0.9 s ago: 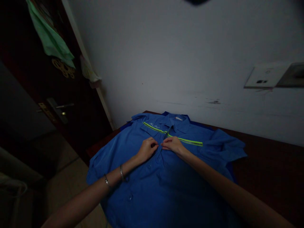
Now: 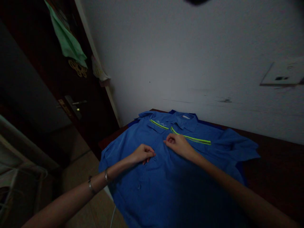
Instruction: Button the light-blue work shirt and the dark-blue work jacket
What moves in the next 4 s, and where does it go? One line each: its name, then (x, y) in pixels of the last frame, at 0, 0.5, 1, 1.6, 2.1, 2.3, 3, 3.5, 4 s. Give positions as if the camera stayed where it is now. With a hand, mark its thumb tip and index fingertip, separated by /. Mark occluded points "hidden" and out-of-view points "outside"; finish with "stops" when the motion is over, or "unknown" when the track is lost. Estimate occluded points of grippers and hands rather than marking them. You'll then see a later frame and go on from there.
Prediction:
light-blue work shirt with neon stripes: (171, 166) (171, 174) (170, 174) (170, 176) (170, 174) (170, 174) (170, 174) (170, 172) (171, 166)
left hand: (156, 155)/(155, 157) (155, 153)/(155, 155) (156, 161)/(152, 162) (154, 160)/(151, 162) (152, 156)/(153, 155) (154, 156)/(155, 156) (155, 157)/(157, 158) (156, 156)/(158, 158) (146, 143)/(146, 148)
right hand: (164, 142)/(166, 144) (154, 160)/(155, 158) (156, 157)/(157, 158) (157, 157)/(155, 157) (156, 155)/(156, 157) (156, 155)/(156, 157) (155, 153)/(158, 154) (159, 153)/(159, 155) (171, 145)/(171, 147)

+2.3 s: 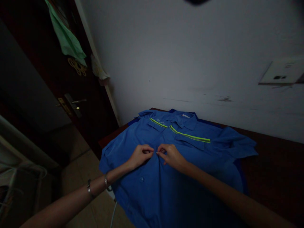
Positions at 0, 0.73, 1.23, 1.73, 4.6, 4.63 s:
light-blue work shirt with neon stripes: (170, 171) (171, 171) (170, 169) (171, 163) (184, 154) (185, 154)
left hand: (154, 154)/(155, 154) (155, 154)/(157, 155) (156, 154)/(158, 156) (147, 141)/(146, 146) (178, 100)/(177, 96) (178, 102)/(177, 97)
right hand: (157, 153)/(157, 154) (156, 150)/(158, 152) (159, 150)/(159, 152) (171, 143)/(171, 144) (165, 139)/(164, 132) (166, 140)/(164, 132)

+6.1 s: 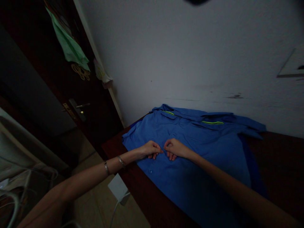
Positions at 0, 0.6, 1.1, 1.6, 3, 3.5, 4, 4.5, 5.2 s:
light-blue work shirt with neon stripes: (192, 161) (192, 161) (193, 152) (194, 154) (192, 164) (192, 164) (192, 162) (193, 166) (193, 160)
left hand: (165, 152)/(160, 155) (164, 151)/(161, 153) (161, 152)/(156, 153) (161, 152)/(157, 153) (162, 151)/(164, 149) (162, 150)/(161, 150) (156, 151)/(154, 155) (157, 157)/(156, 159) (160, 157)/(158, 160)
right hand: (164, 149)/(164, 149) (163, 148)/(163, 150) (163, 149)/(163, 151) (164, 150)/(164, 149) (164, 149)/(165, 148) (164, 149)/(166, 148) (170, 143)/(171, 143) (172, 141)/(173, 141) (158, 162)/(159, 159)

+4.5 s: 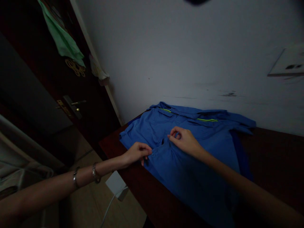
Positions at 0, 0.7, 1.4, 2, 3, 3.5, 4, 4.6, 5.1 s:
light-blue work shirt with neon stripes: (188, 160) (188, 154) (188, 154) (188, 154) (189, 152) (189, 154) (189, 156) (189, 152) (185, 157)
left hand: (154, 153)/(153, 155) (157, 153)/(155, 155) (150, 153)/(152, 156) (155, 160)/(153, 158) (158, 161)/(154, 161) (155, 161)/(151, 162) (156, 158)/(154, 160) (157, 157)/(161, 154) (151, 152)/(156, 148)
right hand: (169, 136)/(170, 137) (155, 158)/(156, 154) (154, 158)/(156, 158) (154, 160)/(155, 160) (158, 158)/(159, 159) (159, 157)/(157, 158) (158, 156)/(156, 158) (159, 152)/(159, 155) (178, 134)/(175, 134)

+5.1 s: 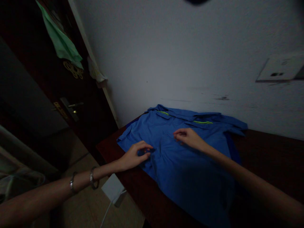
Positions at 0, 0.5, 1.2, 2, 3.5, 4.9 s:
light-blue work shirt with neon stripes: (183, 158) (181, 155) (176, 148) (183, 132) (183, 117) (141, 141)
left hand: (149, 154)/(154, 150) (143, 144)/(149, 145) (145, 113)/(151, 112) (183, 76)/(183, 80) (174, 56)/(171, 55) (157, 118)/(153, 112)
right hand: (175, 136)/(173, 136) (196, 119)/(191, 114) (195, 93)/(193, 94) (208, 39)/(202, 40) (174, 10)/(174, 4) (204, 152)/(202, 147)

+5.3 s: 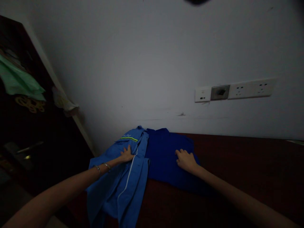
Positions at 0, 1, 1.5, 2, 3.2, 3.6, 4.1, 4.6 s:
light-blue work shirt with neon stripes: (123, 174) (127, 176) (125, 168) (133, 162) (123, 163) (124, 149) stops
dark-blue work jacket: (169, 160) (186, 164) (203, 164) (194, 158) (194, 158) (194, 158) (192, 160) (190, 159)
right hand: (179, 160)/(177, 155) (211, 164)/(203, 161) (257, 169)/(244, 164) (205, 181)/(192, 162) (132, 196)/(131, 178) (163, 184)/(159, 179) (242, 144)/(246, 142) (242, 138)/(242, 139)

